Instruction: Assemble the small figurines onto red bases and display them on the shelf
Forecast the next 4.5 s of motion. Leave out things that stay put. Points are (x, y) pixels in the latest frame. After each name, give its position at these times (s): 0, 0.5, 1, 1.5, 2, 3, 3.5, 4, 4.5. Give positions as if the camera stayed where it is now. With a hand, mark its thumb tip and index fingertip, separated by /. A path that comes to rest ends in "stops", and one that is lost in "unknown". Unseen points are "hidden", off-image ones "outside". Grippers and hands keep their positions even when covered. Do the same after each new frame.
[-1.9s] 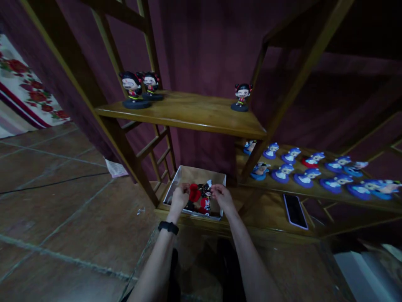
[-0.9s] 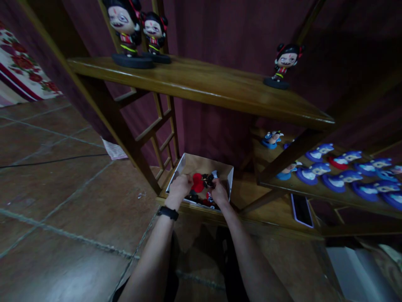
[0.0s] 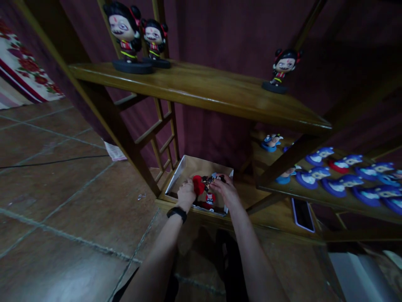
black-haired Nezha figurine: (219, 179) (219, 178) (216, 179) (216, 179) (213, 179) (215, 179) (212, 177) stops
dark gray round base: (198, 189) (203, 177) (206, 180) (208, 180) (208, 180) hidden hidden hidden hidden
left hand: (193, 194)/(191, 183) (200, 180)/(199, 174) (203, 177)/(207, 179) (205, 177)/(209, 178) (209, 178)/(209, 179) (212, 178)/(212, 179) (207, 179)/(207, 179) unknown
right hand: (214, 179)/(217, 177) (215, 179)/(217, 175) (211, 181)/(212, 175) (214, 180)/(214, 174) (213, 181)/(211, 175) (214, 181)/(212, 174) (211, 183)/(214, 171) (208, 183)/(209, 182) (211, 182)/(212, 183)

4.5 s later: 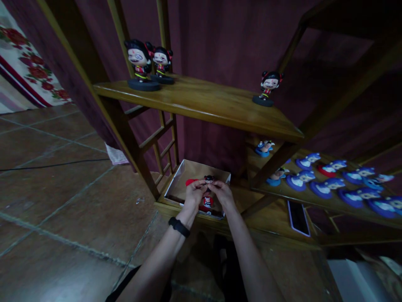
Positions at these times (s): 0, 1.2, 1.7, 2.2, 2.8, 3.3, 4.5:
black-haired Nezha figurine: (209, 180) (214, 183) (215, 188) (215, 187) (216, 189) (215, 191) (210, 181)

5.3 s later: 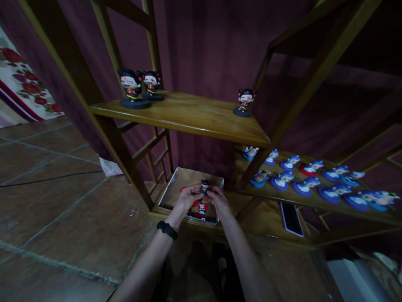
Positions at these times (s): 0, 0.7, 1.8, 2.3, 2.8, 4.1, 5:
black-haired Nezha figurine: (205, 185) (207, 186) (205, 188) (199, 191) (202, 175) (206, 209) (216, 288)
dark gray round base: (204, 192) (205, 192) (202, 193) (199, 198) (208, 188) (205, 216) (206, 300)
left hand: (206, 196)/(205, 188) (208, 197)/(206, 190) (208, 199)/(206, 188) (203, 202)/(200, 193) (219, 202)/(208, 185) (211, 219)/(209, 213) outside/(217, 295)
right hand: (208, 191)/(209, 188) (208, 192)/(209, 191) (207, 192)/(207, 189) (206, 194)/(205, 191) (211, 195)/(208, 193) (213, 216)/(211, 214) outside/(219, 287)

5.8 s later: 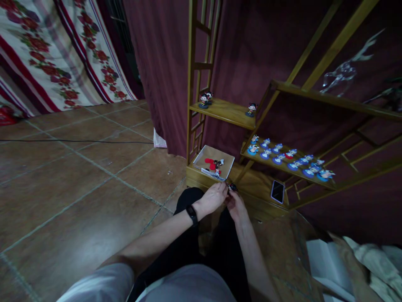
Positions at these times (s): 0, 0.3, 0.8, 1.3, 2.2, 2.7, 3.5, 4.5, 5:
black-haired Nezha figurine: (232, 188) (232, 184) (223, 176) (219, 171) (227, 166) (224, 169) (227, 165) (243, 108) (250, 112)
dark gray round base: hidden hidden (225, 178) (220, 177) (225, 172) (221, 176) (223, 169) (240, 115) (246, 117)
left hand: (225, 195)/(229, 191) (228, 192)/(230, 186) (227, 183)/(225, 179) (219, 177)/(219, 177) (227, 174)/(225, 169) (223, 173)/(223, 173) (225, 171)/(225, 167) (243, 118)/(241, 111) (249, 121)/(247, 116)
right hand: (229, 191)/(230, 188) (230, 188)/(231, 185) (229, 182)/(229, 179) (222, 180)/(222, 178) (232, 173)/(230, 170) (225, 175)/(225, 175) (227, 169)/(227, 169) (225, 179)/(224, 180) (222, 189)/(221, 190)

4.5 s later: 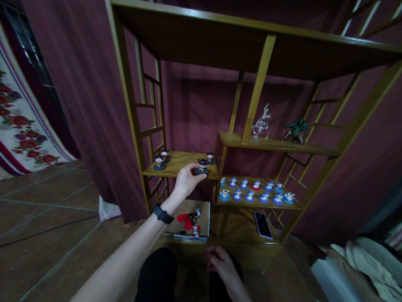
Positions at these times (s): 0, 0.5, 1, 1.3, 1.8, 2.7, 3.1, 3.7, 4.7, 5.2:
black-haired Nezha figurine: (203, 166) (211, 163) stops
dark gray round base: (202, 173) (209, 168) (208, 168) (208, 169) stops
red and white figurine: (196, 230) (196, 230) (196, 230) (196, 230) (196, 230) (196, 230) (196, 230) (196, 230) (196, 230) (199, 219)
left hand: (206, 176)/(202, 168) (213, 172)/(209, 167) (212, 173)/(208, 166) (212, 173)/(208, 165) (212, 173)/(207, 162) (213, 173)/(206, 166) (212, 172)/(206, 166) (211, 175)/(207, 164) (183, 235)/(183, 230) (184, 219)/(185, 219)
right hand: (208, 254)/(208, 253) (208, 269)/(209, 269) (208, 275)/(208, 275) (209, 278)/(208, 278) (205, 286)/(206, 287) outside outside (207, 274)/(206, 276) (193, 231)/(196, 223) (196, 223)/(196, 218)

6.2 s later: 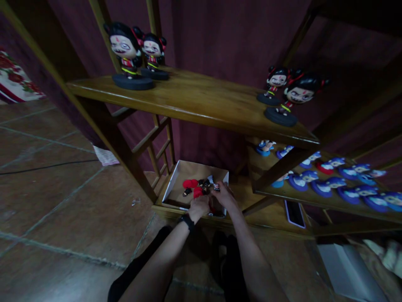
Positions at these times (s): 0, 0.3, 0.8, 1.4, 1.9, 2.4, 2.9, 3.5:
red and white figurine: (216, 187) (218, 184) (221, 181) (217, 179) (220, 179) (214, 178) (211, 179) (211, 178)
red round base: (198, 192) (198, 192) (198, 192) (201, 190) (203, 187) (204, 182) stops
left hand: (210, 209)/(208, 204) (208, 199)/(210, 199) (199, 191)/(198, 189) (199, 198)/(201, 191) (202, 188)/(204, 185) (203, 184)/(201, 181) (207, 182)/(205, 180) (206, 182)/(205, 182)
right hand: (213, 191)/(215, 186) (215, 189)/(218, 181) (216, 184)/(219, 178) (214, 185)/(219, 177) (219, 180)/(220, 176) (218, 178)/(219, 174) (212, 180)/(215, 176) (211, 181)/(211, 177)

